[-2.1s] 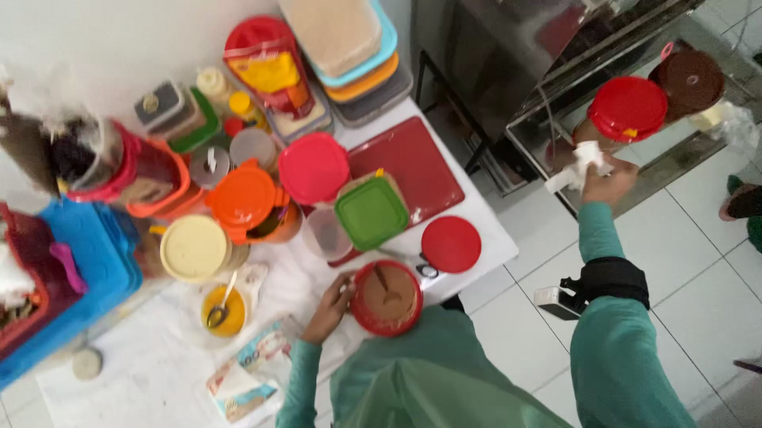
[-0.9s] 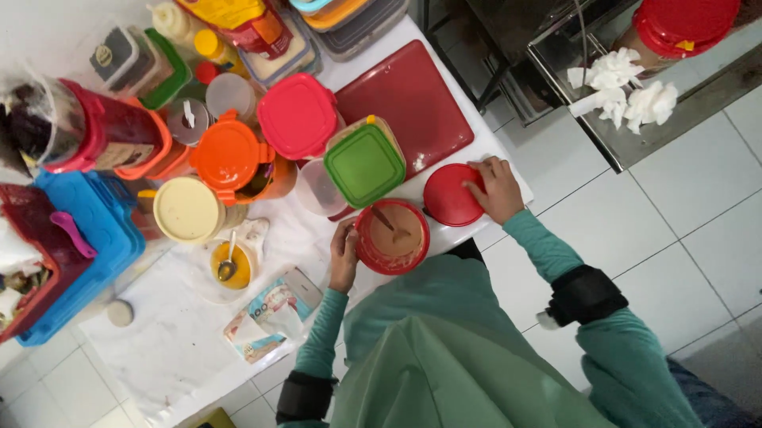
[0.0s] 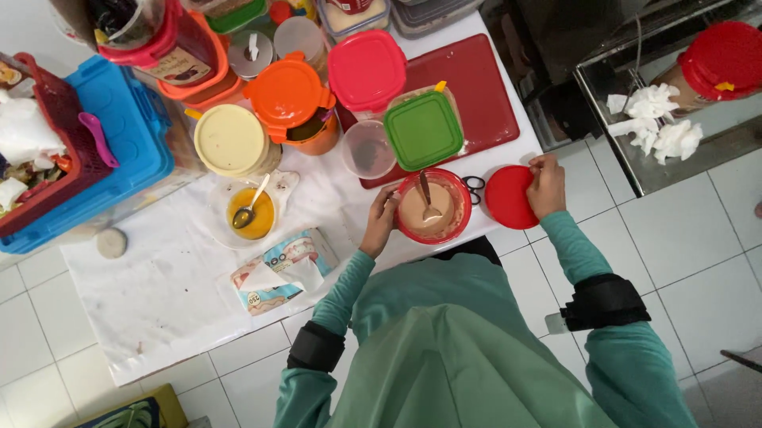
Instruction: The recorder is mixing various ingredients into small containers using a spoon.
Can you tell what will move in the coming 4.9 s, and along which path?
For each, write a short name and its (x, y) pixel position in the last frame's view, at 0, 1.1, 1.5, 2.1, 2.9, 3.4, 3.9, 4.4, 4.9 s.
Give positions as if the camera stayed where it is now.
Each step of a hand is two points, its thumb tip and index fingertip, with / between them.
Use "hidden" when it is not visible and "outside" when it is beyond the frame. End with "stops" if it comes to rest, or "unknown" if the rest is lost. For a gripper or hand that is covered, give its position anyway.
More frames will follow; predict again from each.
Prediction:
red-rimmed container of brown batter: (432, 206) (429, 212) (422, 221) (421, 220) (423, 219) (429, 217) stops
metal mixing spoon: (426, 196) (426, 196) (426, 196) (434, 208) (436, 205) (445, 209) (442, 207) (446, 208) (450, 238)
round red lid: (513, 196) (503, 184) (479, 190) stops
left hand: (394, 196)/(401, 188) (396, 203)/(399, 190) (408, 195)/(404, 186) (409, 195)/(403, 186) (418, 194)/(411, 188) (424, 193)/(415, 187) (424, 194)/(413, 187) (424, 195)/(414, 188) (429, 201)/(419, 194)
right hand: (536, 171)/(534, 163) (531, 164)/(527, 155) (458, 181)/(458, 168) (452, 217)/(442, 207) (465, 216)/(451, 204) (475, 244)/(458, 222) (476, 233)/(459, 222) (484, 240)/(463, 220) (481, 244)/(466, 238)

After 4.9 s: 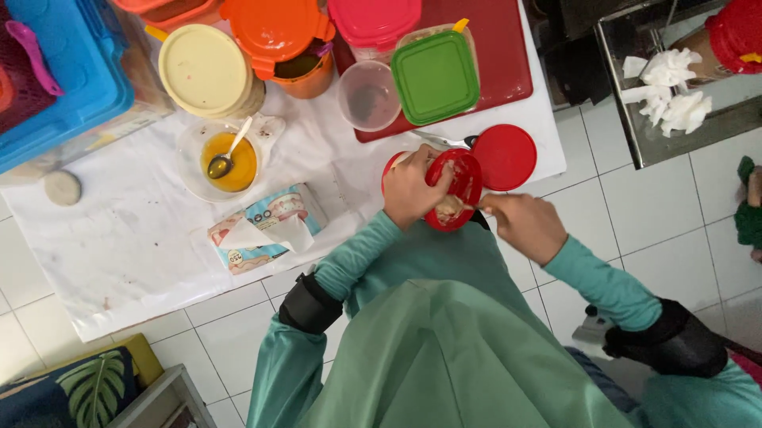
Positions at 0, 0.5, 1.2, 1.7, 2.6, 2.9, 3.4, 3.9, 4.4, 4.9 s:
red-rimmed container of brown batter: (449, 188) (449, 188) (444, 183) (442, 180) (443, 171) (440, 172) (431, 179) (419, 191) stops
metal mixing spoon: (462, 206) (460, 212) (455, 197) (453, 211) (453, 167) (438, 185) (431, 187) (420, 200) (404, 196) (398, 197)
left hand: (450, 166)/(439, 156) (450, 166)/(437, 158) (434, 159)/(423, 153) (432, 156)/(421, 151) (445, 136)/(438, 130) (443, 140)/(437, 135) (426, 148)/(425, 137) (403, 166)/(410, 150) (416, 153)/(421, 147) (413, 149)/(418, 148)
right hand: (498, 216)/(481, 208) (494, 218)/(482, 212) (485, 209)/(476, 202) (487, 219)/(470, 208) (486, 191)/(463, 172) (463, 198)/(452, 187) (460, 197)/(451, 189) (446, 207)/(430, 189) (430, 216)/(423, 205) (419, 209)/(407, 192)

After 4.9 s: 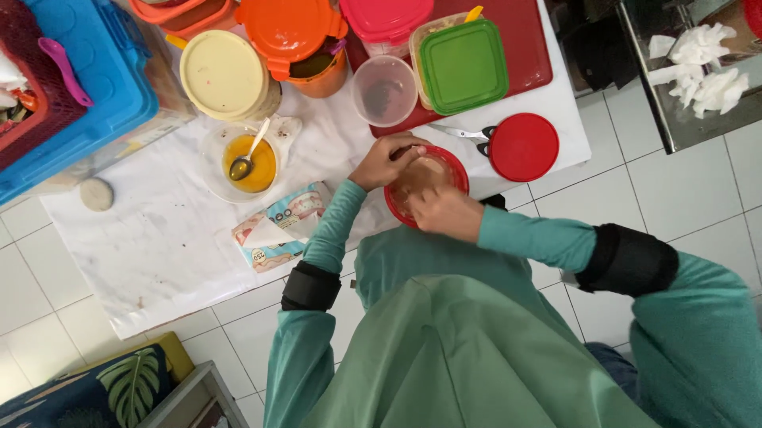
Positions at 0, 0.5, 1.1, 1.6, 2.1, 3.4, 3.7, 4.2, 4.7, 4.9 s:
metal mixing spoon: (410, 197) (406, 185) (406, 187) (421, 207) (429, 215) (410, 201) (427, 211) (408, 213) (399, 195) (406, 211)
left hand: (423, 149)/(428, 147) (423, 152)/(426, 148) (422, 153)/(427, 150) (422, 153)/(427, 151) (421, 153)/(427, 151) (419, 150)/(423, 150) (418, 147)/(422, 145) (438, 164)/(442, 158) stops
right hand: (431, 208)/(418, 192) (426, 207)/(427, 201) (441, 209)/(434, 200) (453, 221)/(439, 208) (452, 232)/(440, 216) (434, 214)/(431, 204) (456, 231)/(448, 213) (427, 245)/(430, 236) (423, 226)/(428, 224) (421, 242)/(423, 228)

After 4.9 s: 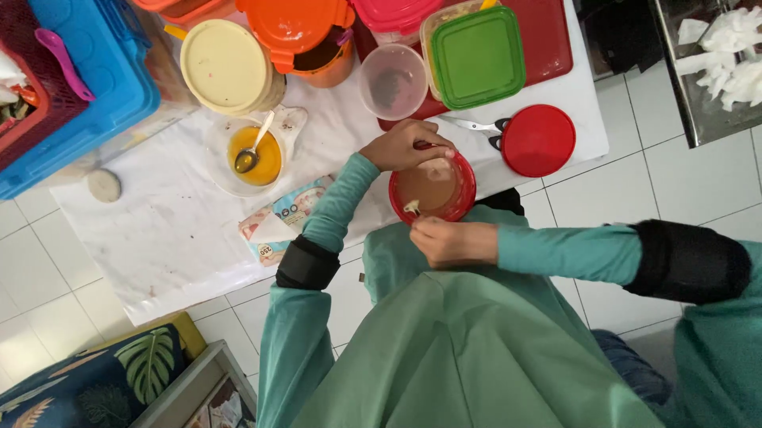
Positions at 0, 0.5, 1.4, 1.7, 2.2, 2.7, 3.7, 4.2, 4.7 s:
red-rimmed container of brown batter: (432, 187) (433, 187) (434, 187) (431, 191) (427, 183) (422, 192) (410, 194) (416, 195) (419, 188)
metal mixing spoon: (414, 209) (412, 183) (433, 199) (432, 215) (407, 196) (409, 193) (410, 204) (422, 217) (430, 183)
left hand: (448, 156)/(451, 151) (451, 156)/(453, 151) (408, 196)/(403, 164) (405, 176)/(415, 151) (427, 149)/(439, 142) (439, 154)/(454, 153) (433, 168)/(454, 171) (434, 168)/(446, 123) (399, 175)/(389, 159)
right hand: (430, 241)/(431, 227) (442, 205)/(446, 200) (457, 205)/(444, 198) (459, 231)/(453, 219) (422, 229)/(425, 216) (438, 212)/(415, 194) (438, 219)/(421, 207) (459, 237)/(442, 224) (445, 196)/(457, 187)

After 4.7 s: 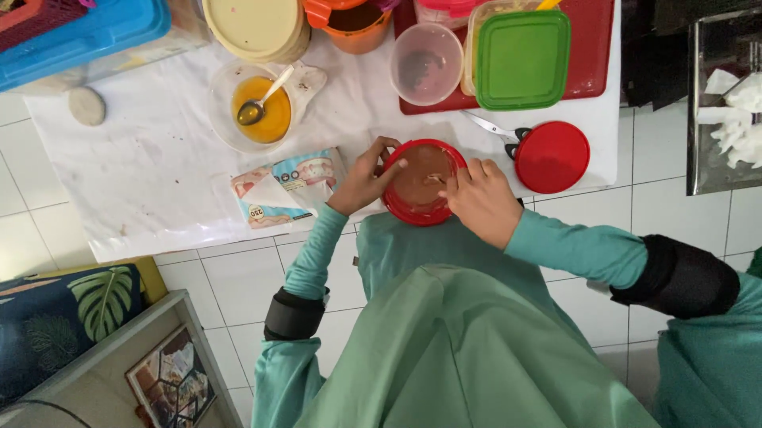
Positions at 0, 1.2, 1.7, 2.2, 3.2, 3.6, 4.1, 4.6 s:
red-rimmed container of brown batter: (424, 182) (436, 182) (437, 183) (435, 183) (437, 183) stops
metal mixing spoon: (437, 180) (442, 194) (456, 177) (436, 207) (435, 207) (465, 169) (469, 171) (457, 178)
left hand: (407, 165)/(399, 147) (426, 179)/(416, 156) (425, 180)/(415, 157) (422, 179)/(408, 160) (425, 182)/(412, 163) (432, 179)/(419, 157) (442, 184)/(430, 163) (439, 177)/(428, 154)
right hand: (450, 195)/(464, 188) (474, 233)/(464, 207) (492, 225)/(480, 189) (473, 225)/(451, 210) (467, 232)/(447, 216) (508, 211)/(491, 179) (507, 217)/(492, 182) (499, 225)/(480, 187)

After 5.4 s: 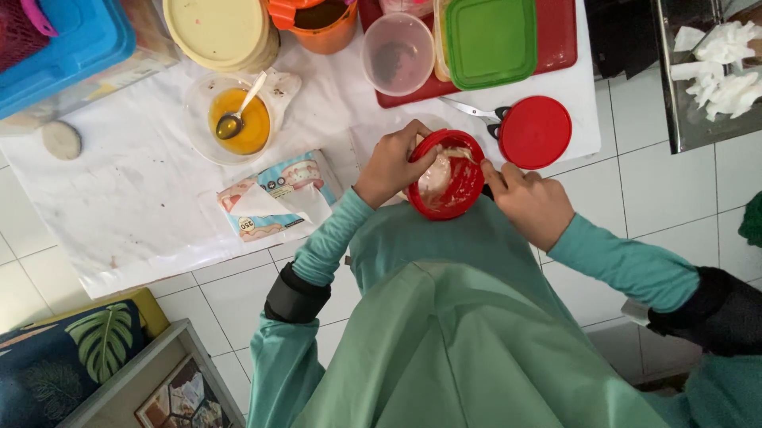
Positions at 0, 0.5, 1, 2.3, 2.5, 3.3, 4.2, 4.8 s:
red-rimmed container of brown batter: (444, 175) (449, 176) (451, 174) (446, 174) (447, 170) (453, 168) (457, 166) (461, 169)
metal mixing spoon: (461, 155) (466, 172) (453, 173) (439, 180) (444, 170) (457, 173) (467, 153) (466, 169)
right hand: (511, 192)/(489, 161) (513, 207)/(496, 178) (494, 202)/(471, 176) (446, 176)/(440, 177) (454, 175)/(453, 171) (485, 149)/(473, 164) (471, 156)/(463, 169) (479, 159)/(463, 165)

